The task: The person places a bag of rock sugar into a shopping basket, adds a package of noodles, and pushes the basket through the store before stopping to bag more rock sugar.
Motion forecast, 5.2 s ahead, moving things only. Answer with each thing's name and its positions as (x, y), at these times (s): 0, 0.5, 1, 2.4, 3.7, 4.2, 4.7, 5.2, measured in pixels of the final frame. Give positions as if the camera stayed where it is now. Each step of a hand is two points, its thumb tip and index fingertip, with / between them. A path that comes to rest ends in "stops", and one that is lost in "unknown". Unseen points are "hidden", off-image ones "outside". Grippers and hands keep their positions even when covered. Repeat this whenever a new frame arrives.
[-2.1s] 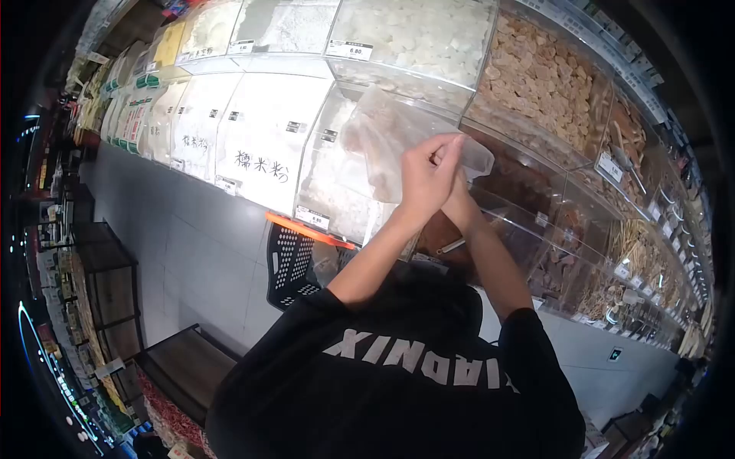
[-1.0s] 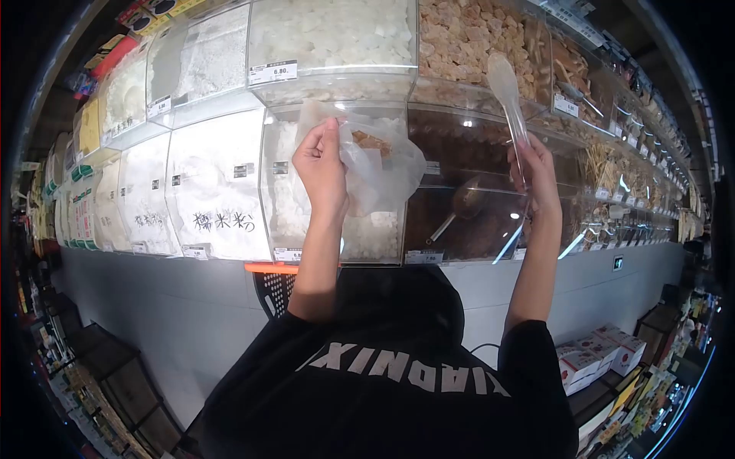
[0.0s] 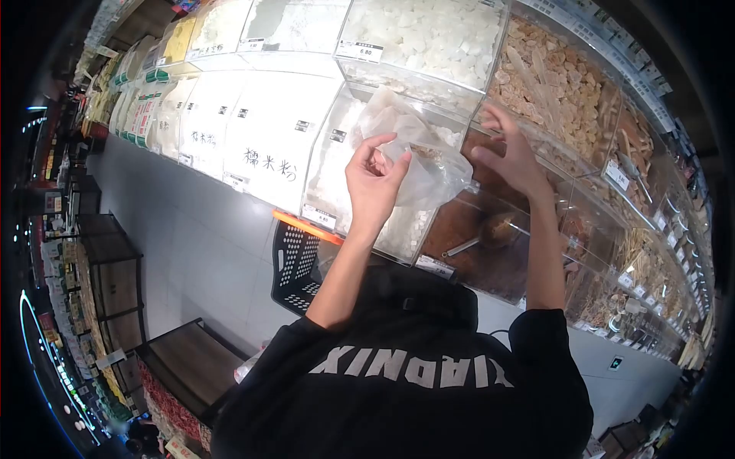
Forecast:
clear plastic bag of rock sugar: (413, 149) (418, 154) (424, 161) (438, 188) (417, 183) (372, 184) (297, 300) (284, 324)
left hand: (411, 158)/(398, 140) (409, 194)/(389, 169) (479, 222)/(474, 204) (474, 280)/(463, 274) (379, 256)/(381, 262) (273, 240)/(290, 244) (200, 317)/(216, 327) (239, 355)/(250, 360)
right hand: (477, 145)/(492, 104) (479, 142)/(478, 140) (488, 155)/(483, 149) (504, 169)/(502, 168) (485, 146)/(481, 143) (441, 126)/(448, 128) (343, 253)/(370, 269) (308, 296)/(323, 301)

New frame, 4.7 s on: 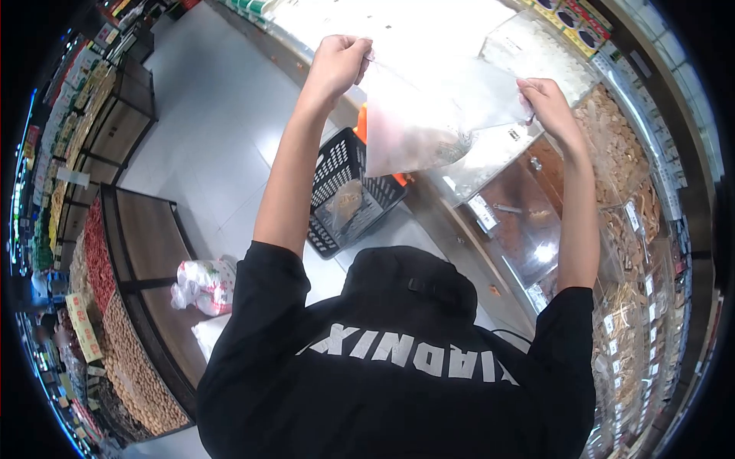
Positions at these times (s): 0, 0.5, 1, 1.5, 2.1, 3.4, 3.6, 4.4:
clear plastic bag of rock sugar: (425, 117) (338, 174) (350, 227) (360, 229) (361, 220) (359, 215) (358, 214) (344, 207)
left hand: (373, 41)/(372, 61) (277, 165)/(279, 182) (310, 240)/(312, 248) (328, 248)/(326, 254) (342, 246)/(344, 253) (353, 239)/(352, 245) stops
right hand: (520, 81)/(526, 103) (397, 148)/(406, 162) (385, 206)/(389, 212) (391, 212)/(398, 219) (385, 204)/(392, 209) (382, 201)/(388, 203) (379, 201)/(386, 203) (368, 199)/(375, 202)

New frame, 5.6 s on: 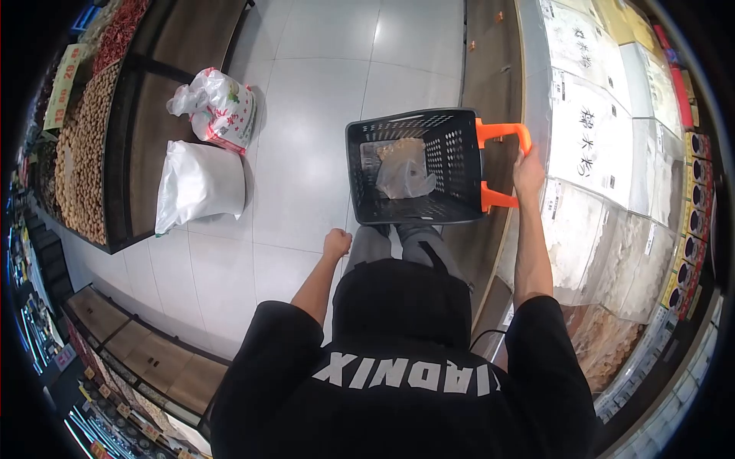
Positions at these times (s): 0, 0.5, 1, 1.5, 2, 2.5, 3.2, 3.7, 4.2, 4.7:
clear plastic bag of rock sugar: (405, 178) (390, 182) (369, 170) (353, 163) (368, 164) (379, 160) (397, 135) (415, 109) (438, 84) (452, 70)
black shopping basket with orange handle: (416, 166) (400, 173) (381, 166) (368, 157) (390, 163) (397, 155) (415, 131) (430, 108) (451, 81) (465, 65)
left hand: (351, 234)/(350, 242) (406, 222)/(402, 226) (441, 268)/(442, 238) (403, 257)/(401, 237) (373, 254)/(368, 244) (377, 235)/(376, 232) (382, 199)/(381, 195) (393, 171)/(395, 168) (411, 136)/(409, 135) (431, 125)/(424, 115)
right hand: (524, 150)/(535, 144) (503, 190)/(510, 196) (465, 212)/(460, 216) (425, 215)/(436, 212) (384, 260)/(401, 252) (381, 252)/(392, 240) (392, 209)/(402, 208) (409, 180)/(412, 178) (429, 144)/(429, 142) (448, 120)/(448, 121)

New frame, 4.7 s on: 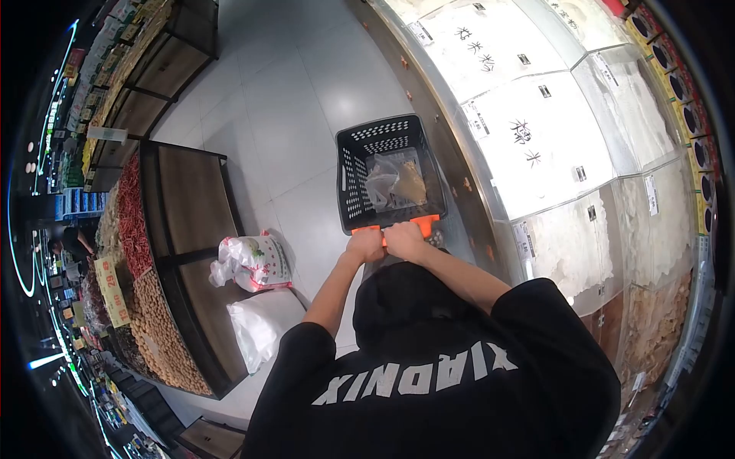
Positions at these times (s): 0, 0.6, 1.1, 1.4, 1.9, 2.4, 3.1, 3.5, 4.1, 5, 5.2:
clear plastic bag of rock sugar: (382, 182) (363, 153) (336, 127) (332, 109) (332, 83) (335, 61) (313, 34) (306, 24) (306, 4) outside outside
black shopping basket with orange handle: (388, 173) (370, 144) (346, 116) (342, 99) (341, 73) (341, 53) (319, 25) (313, 15) outside outside outside
left hand: (387, 251)/(380, 244) (387, 223)/(381, 212) (373, 179)/(368, 172) (360, 160)/(360, 153) (352, 127)/(351, 126) (348, 100)/(346, 102) (336, 55)/(335, 57) (327, 39)/(326, 42) (319, 17)/(317, 19) (303, 2)/(303, 4) outside
right hand: (395, 243)/(397, 241) (391, 215)/(395, 211) (377, 175)/(382, 172) (370, 156)/(375, 152) (361, 124)/(366, 121) (360, 98)/(363, 98) (344, 53)/(348, 51) (336, 38)/(340, 34) (324, 13)/(327, 13) outside outside

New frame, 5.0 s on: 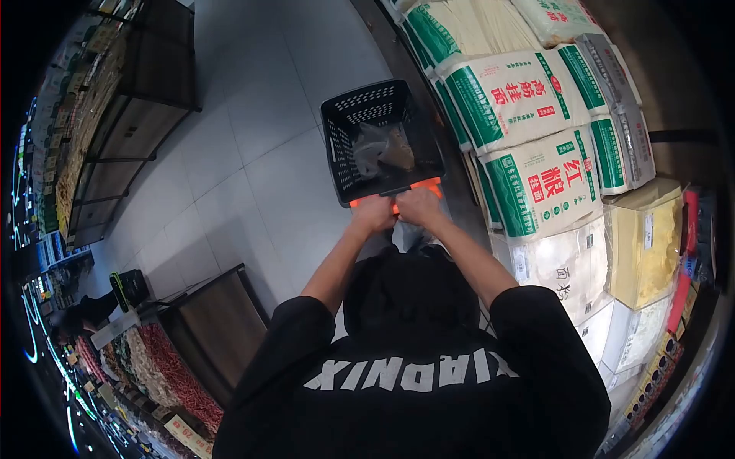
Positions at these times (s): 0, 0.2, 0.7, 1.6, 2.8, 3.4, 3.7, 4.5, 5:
black shopping basket with orange handle: (381, 141) (375, 132) (359, 134) (374, 148) (379, 155) stops
gray package of buckwheat noodles: (635, 147) (635, 147) (635, 147) (635, 147) (635, 147) (636, 144) (627, 146) (605, 157) (577, 170)
left hand: (395, 218)/(390, 211) (396, 200)/(392, 193) (432, 165)/(426, 150) (468, 127)/(448, 120) (542, 140)/(543, 118) (650, 128)/(651, 118) (651, 129)/(643, 122) (627, 144)/(616, 135) (605, 154)/(593, 144)
right hand: (407, 212)/(410, 208) (406, 198)/(411, 188) (431, 169)/(437, 149) (470, 169)/(472, 167) (530, 165)/(527, 170) (651, 151)/(651, 157) (654, 145)/(654, 156) (629, 160)/(628, 171) (609, 173)/(607, 185)

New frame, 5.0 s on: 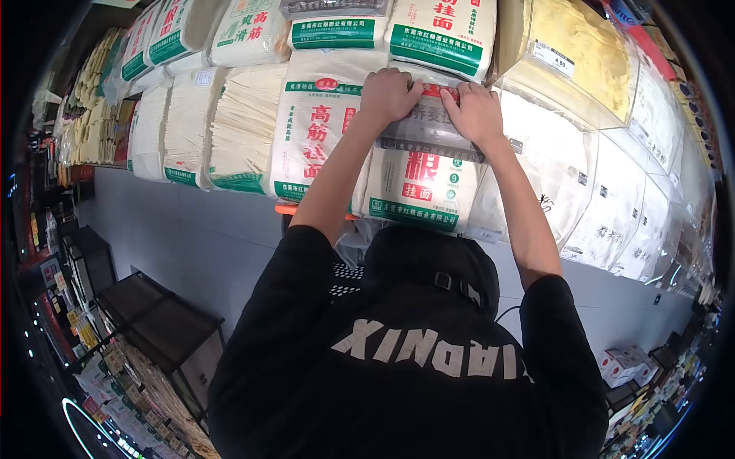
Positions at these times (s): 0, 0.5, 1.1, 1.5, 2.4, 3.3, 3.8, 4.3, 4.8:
gray package of buckwheat noodles: (430, 118) (428, 178) (435, 195) (436, 233) (370, 319) (326, 301) (362, 297) (345, 281) (349, 274)
left hand: (423, 82)/(407, 86) (382, 140)/(378, 141) (386, 204)/(382, 196) (406, 265)/(413, 249) (349, 347)/(358, 331) (289, 316)/(305, 304) (338, 310)/(351, 301) (343, 299)/(350, 283) (348, 294)/(360, 283)
right hand: (447, 93)/(464, 95) (448, 165)/(463, 155) (481, 187)/(483, 186) (469, 217)/(470, 195) (368, 324)/(361, 301) (332, 330)/(326, 306) (348, 314)/(344, 299) (336, 298)/(335, 286) (325, 272)/(331, 265)

